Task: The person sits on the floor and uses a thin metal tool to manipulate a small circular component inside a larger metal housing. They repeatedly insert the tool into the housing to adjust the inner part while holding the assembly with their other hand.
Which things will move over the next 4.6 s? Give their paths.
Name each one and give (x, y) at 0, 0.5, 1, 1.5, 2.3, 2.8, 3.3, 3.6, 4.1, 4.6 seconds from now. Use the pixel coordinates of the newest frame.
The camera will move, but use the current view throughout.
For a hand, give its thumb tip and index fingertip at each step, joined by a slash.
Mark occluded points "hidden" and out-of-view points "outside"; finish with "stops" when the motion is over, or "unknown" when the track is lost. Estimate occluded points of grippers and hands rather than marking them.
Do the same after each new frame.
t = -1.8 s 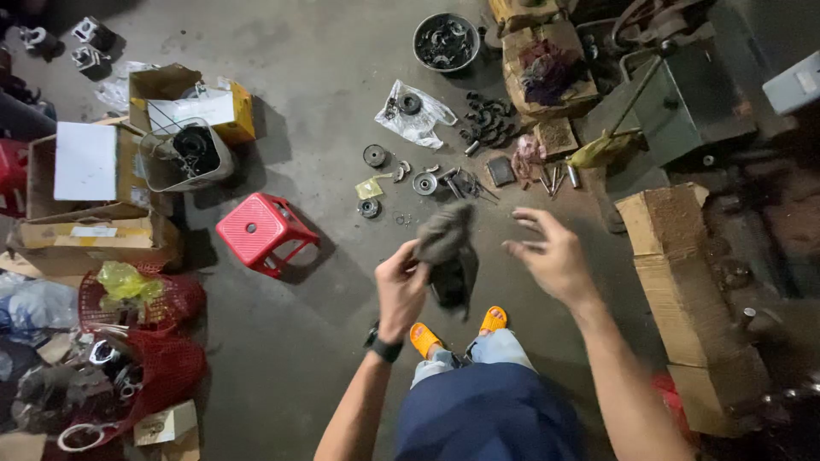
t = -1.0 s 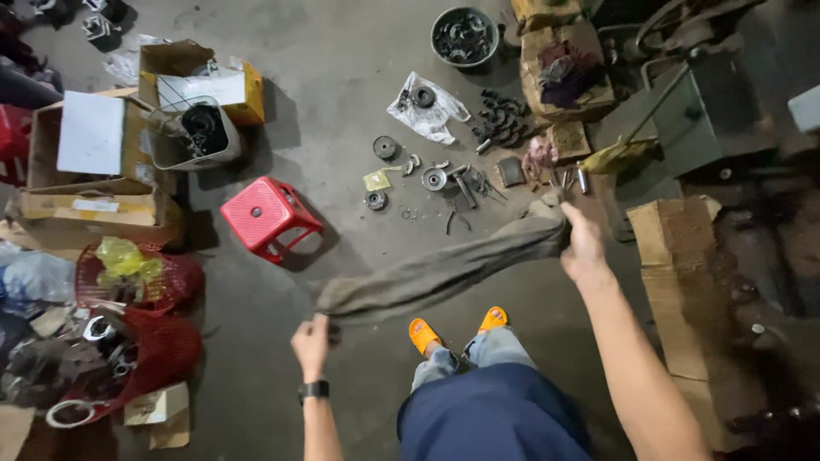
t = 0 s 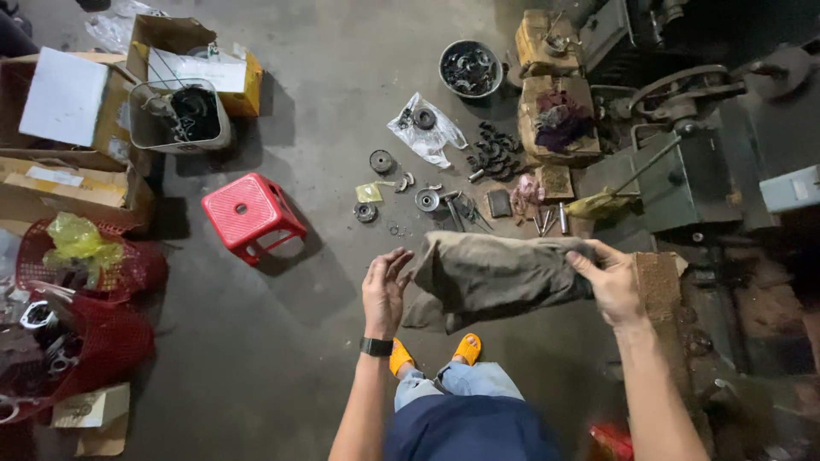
grey-green cloth: (493, 277) (505, 259) (445, 215) (413, 278) (413, 241) (421, 280) (417, 242) stops
round silver metal housing: (427, 200) (427, 200) (427, 200) (427, 200) (427, 200) (427, 200) (427, 200) (431, 180) (428, 206) (431, 208)
left hand: (391, 261)/(399, 255) (483, 270)/(485, 251) (455, 245)/(459, 225) (357, 295)/(358, 291) (383, 269)/(378, 265) (415, 320)/(416, 318) (398, 238)/(398, 239) (405, 244)/(404, 245) (395, 242)/(396, 243) (404, 230)/(403, 228)
right hand: (569, 256)/(566, 246) (532, 282)/(528, 254) (488, 262)/(492, 233) (462, 283)/(453, 275) (485, 268)/(490, 261) (447, 304)/(443, 299) (427, 249)/(426, 244) (429, 204)/(434, 166) (428, 227)/(427, 193) (429, 228)/(431, 194)

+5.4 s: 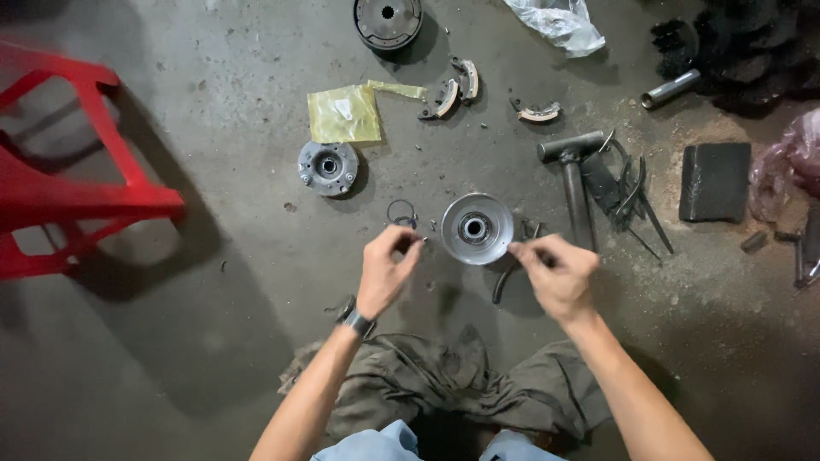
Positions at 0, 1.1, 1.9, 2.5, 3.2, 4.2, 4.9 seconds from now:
round silver metal housing: (477, 228) (477, 228) (477, 228) (477, 228) (477, 228) (477, 228) (510, 217)
thin metal pick tool: (644, 245) (644, 245) (644, 245) (644, 245) hidden (558, 272) (583, 206)
left hand: (421, 247)/(417, 239) (424, 276)/(427, 277) (421, 276)/(425, 279) (400, 262)/(404, 265) (406, 265)/(411, 266) (514, 273)/(509, 281) (493, 207)/(480, 194)
right hand: (516, 248)/(520, 247) (480, 220)/(484, 214) (478, 220)/(481, 212) (509, 204)/(508, 195) (623, 225)/(631, 217) (575, 280)/(561, 267) (562, 207)/(558, 198)

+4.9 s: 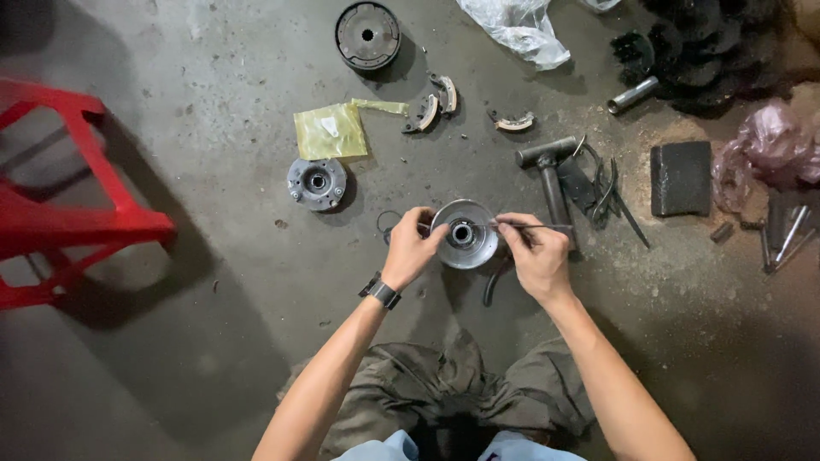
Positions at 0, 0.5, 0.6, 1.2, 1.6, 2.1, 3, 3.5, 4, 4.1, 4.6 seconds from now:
thin metal pick tool: (523, 225) (510, 226) (513, 226) (513, 224) (515, 228) (522, 224) (509, 232) (509, 226) (499, 222) (499, 223) (490, 217)
right hand: (506, 225)/(502, 216) (495, 226)/(492, 221) (495, 225)/(490, 219) (494, 223)/(492, 216) (494, 227)/(492, 219) (500, 223)/(495, 216) (491, 225)/(488, 218) (485, 223)/(484, 215) (480, 224)/(481, 218) (481, 223)/(482, 216) (473, 222)/(474, 214)

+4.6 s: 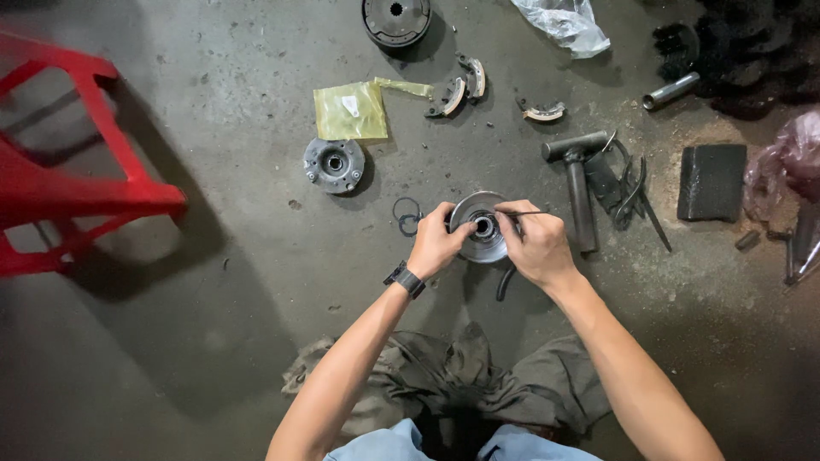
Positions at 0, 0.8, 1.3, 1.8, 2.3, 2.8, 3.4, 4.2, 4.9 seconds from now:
thin metal pick tool: (518, 213) (529, 214) (529, 217) (527, 218) (525, 220) (521, 224) (532, 221) (542, 197) (549, 181)
left hand: (473, 225)/(461, 210) (474, 225)/(462, 210) (475, 227)/(463, 212) (476, 226)/(463, 212) (475, 227)/(463, 212) (474, 227)/(462, 213) (473, 227)/(461, 212) (398, 198)/(398, 198) (396, 207)/(394, 202)
right hand: (500, 216)/(501, 209) (511, 216)/(512, 209) (511, 218)/(513, 210) (508, 219)/(510, 212) (507, 220)/(510, 213) (506, 224)/(506, 216) (515, 221)/(516, 214) (608, 210)/(616, 212) (566, 203)/(574, 199)

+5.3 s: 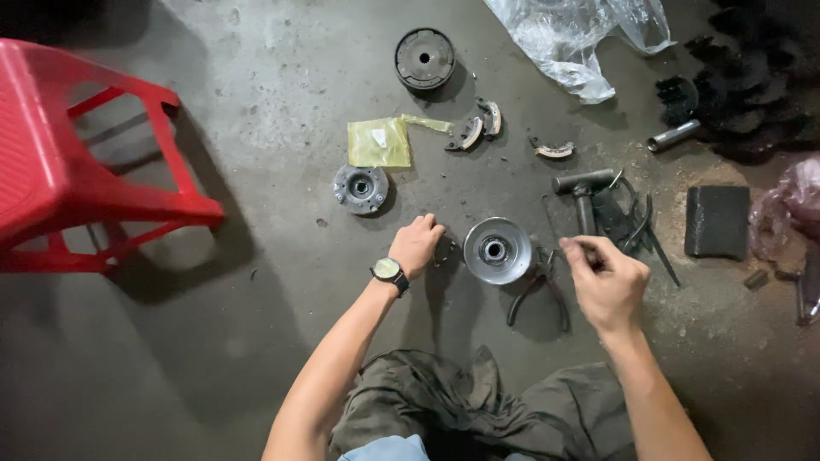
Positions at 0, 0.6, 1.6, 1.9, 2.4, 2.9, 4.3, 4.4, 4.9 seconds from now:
tiny metal roller: hidden hidden (518, 271) (535, 269) (537, 264) (541, 263) hidden hidden hidden
left hand: (433, 242)/(438, 234) (440, 234)/(436, 231) (502, 266)/(500, 259) (481, 241)/(471, 228) (481, 242)/(473, 236) (479, 246)/(474, 240) (477, 269)/(474, 258) (476, 270)/(473, 258) (475, 275)/(471, 268)
right hand: (566, 243)/(574, 238) (562, 253)/(565, 246) (530, 282)/(526, 272) (544, 275)/(540, 265) (545, 271)/(542, 262) (548, 269)/(544, 260) (512, 258)/(509, 248) (510, 258)/(509, 248) (536, 241)/(537, 234)

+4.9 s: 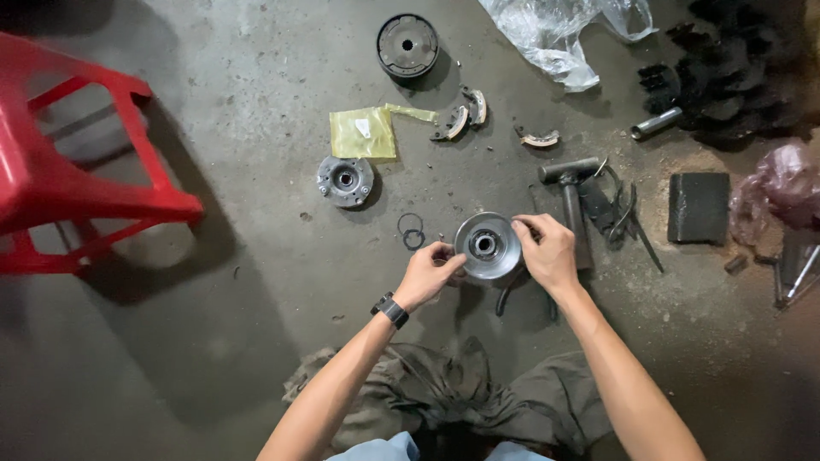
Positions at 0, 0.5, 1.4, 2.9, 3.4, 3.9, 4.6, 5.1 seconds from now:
left hand: (459, 256)/(456, 251) (419, 250)/(417, 244) (438, 249)/(438, 244) (464, 251)/(462, 244) (468, 254)/(467, 250) (422, 240)/(419, 234) (433, 265)/(430, 261) (458, 257)/(463, 260)
right hand: (517, 224)/(518, 217) (524, 227)/(525, 215) (547, 219)/(547, 211) (504, 236)/(506, 226) (502, 238)/(499, 230) (517, 230)/(516, 219) (501, 237)/(498, 227) (479, 268)/(476, 254)

